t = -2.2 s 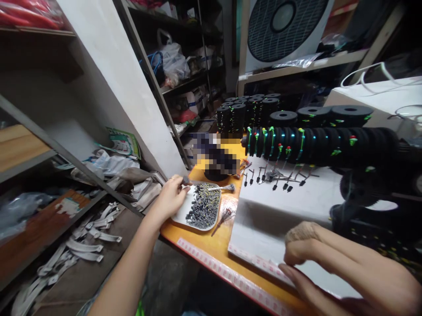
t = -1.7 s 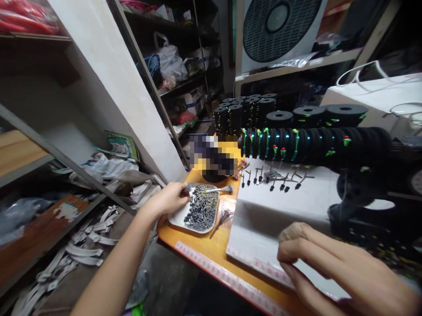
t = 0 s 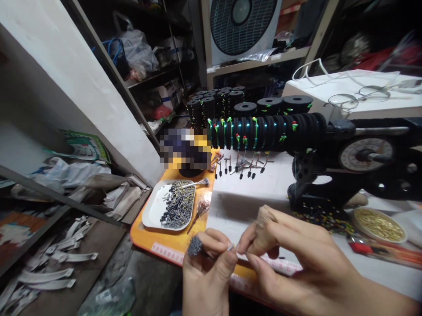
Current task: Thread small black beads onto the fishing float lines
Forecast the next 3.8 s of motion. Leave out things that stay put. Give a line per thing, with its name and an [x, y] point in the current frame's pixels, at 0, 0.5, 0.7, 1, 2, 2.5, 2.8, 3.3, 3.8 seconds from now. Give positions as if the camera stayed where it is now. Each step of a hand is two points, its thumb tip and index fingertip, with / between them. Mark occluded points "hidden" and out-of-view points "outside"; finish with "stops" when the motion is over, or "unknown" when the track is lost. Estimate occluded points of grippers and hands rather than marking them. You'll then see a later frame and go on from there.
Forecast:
bundle of gray beads on wires: [195, 247] [197, 246] [197, 246] [196, 247] [204, 249] [206, 257] [213, 249] [224, 238] [228, 240]
left hand: [235, 248]/[221, 256] [237, 247]/[223, 255] [237, 247]/[223, 255] [236, 247]/[222, 256] [230, 242]/[230, 249] [231, 245]/[223, 231] unknown
right hand: [256, 250]/[259, 267] [255, 251]/[265, 266] [253, 247]/[269, 265] [255, 251]/[268, 267] [262, 249]/[249, 253] [278, 201]/[252, 195] [250, 282]/[233, 281] [245, 234]/[239, 245] [248, 241]/[244, 252]

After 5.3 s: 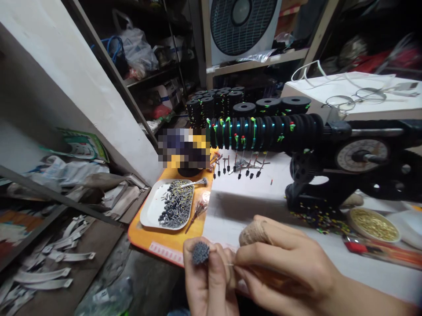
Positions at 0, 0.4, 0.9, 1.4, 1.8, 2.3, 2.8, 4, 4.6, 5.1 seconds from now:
bundle of gray beads on wires: [200, 254] [183, 214] [187, 217] [208, 254] [206, 263] [202, 248] [191, 240] [199, 243] [172, 232] [186, 227]
bundle of orange beads on wires: [198, 210] [198, 210] [202, 204] [231, 236] [230, 233] [219, 235] [208, 236] [220, 240] [209, 224] [201, 212]
left hand: [210, 251]/[214, 257] [176, 216]/[194, 212] [200, 212]/[201, 213] [237, 242]/[226, 251] [231, 241]/[229, 252] [228, 239]/[207, 227] [224, 239]/[214, 241] [233, 246]/[222, 242] [190, 224]/[188, 225] [194, 226]/[200, 218]
right hand: [242, 264]/[234, 273] [254, 239]/[255, 257] [251, 236]/[246, 252] [245, 235]/[236, 245] [245, 241]/[237, 251] [249, 243]/[248, 258] [245, 240]/[238, 250] [241, 247]/[233, 248] [248, 233]/[245, 244] [248, 236]/[244, 249]

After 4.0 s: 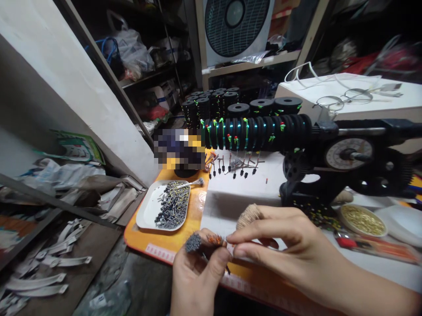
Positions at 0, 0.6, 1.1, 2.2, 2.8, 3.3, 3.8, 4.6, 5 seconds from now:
bundle of gray beads on wires: [193, 243] [167, 233] [181, 228] [194, 247] [199, 253] [201, 256] [199, 252] [196, 246] [202, 249]
bundle of orange beads on wires: [214, 240] [203, 222] [196, 212] stops
left hand: [226, 245]/[216, 242] [186, 224]/[184, 226] [189, 226]/[195, 218] [202, 240]/[208, 262] [203, 244]/[208, 268] [206, 248]/[210, 267] unknown
right hand: [235, 245]/[226, 247] [242, 231]/[239, 243] [241, 234]/[237, 247] [237, 240]/[234, 250] [237, 247]/[233, 261] [238, 245]/[233, 260] [238, 248]/[236, 261] [243, 237]/[236, 255] [245, 247]/[237, 267]

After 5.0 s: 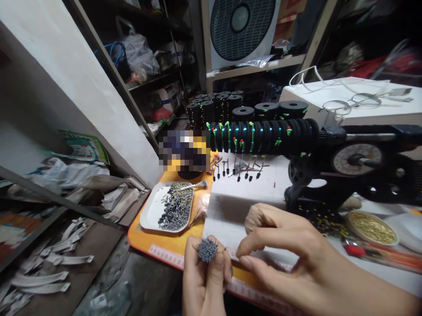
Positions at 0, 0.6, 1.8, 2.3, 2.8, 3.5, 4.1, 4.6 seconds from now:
bundle of gray beads on wires: [207, 251] [219, 268] [183, 307] [155, 307] [128, 308] [163, 262] [185, 234] [191, 241]
small black float seat bead: hidden hidden hidden hidden hidden hidden [216, 253] [226, 261]
left hand: [212, 246]/[218, 268] [219, 257]/[225, 267] [193, 286]/[202, 289] unknown
right hand: [251, 250]/[243, 270] [249, 255]/[257, 274] [255, 252]/[238, 258] unknown

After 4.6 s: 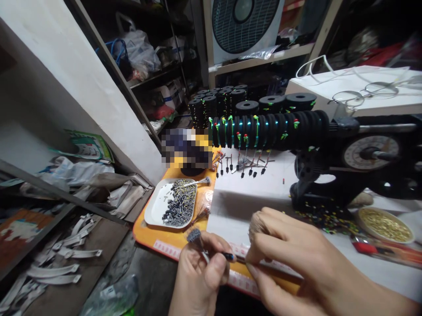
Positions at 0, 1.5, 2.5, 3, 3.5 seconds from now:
bundle of gray beads on wires: [194, 237] [206, 242] [223, 259] [208, 250] [193, 241]
left hand: [230, 251]/[220, 252] [229, 238]/[227, 228] [251, 249]/[255, 253] unknown
right hand: [261, 258]/[273, 281] [274, 254]/[247, 239] [264, 227]/[258, 234] [264, 245]/[235, 219] [256, 262]/[248, 274]

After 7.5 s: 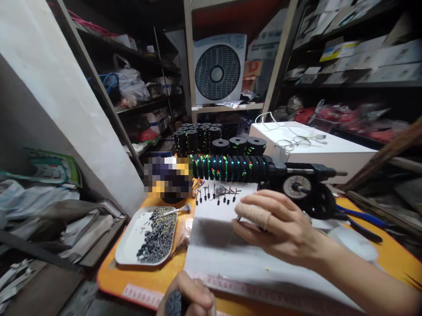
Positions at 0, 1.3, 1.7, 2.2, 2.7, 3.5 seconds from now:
bundle of gray beads on wires: hidden outside [170, 256] [193, 295] [189, 280] [178, 283]
bundle of orange beads on wires: [183, 241] [183, 241] [185, 240] [215, 261] [206, 259] [192, 266]
right hand: [241, 225]/[234, 234] [231, 302]/[222, 303] [229, 267]/[223, 285] [224, 257]/[219, 265] [227, 268]/[222, 279] [228, 259]/[222, 272]

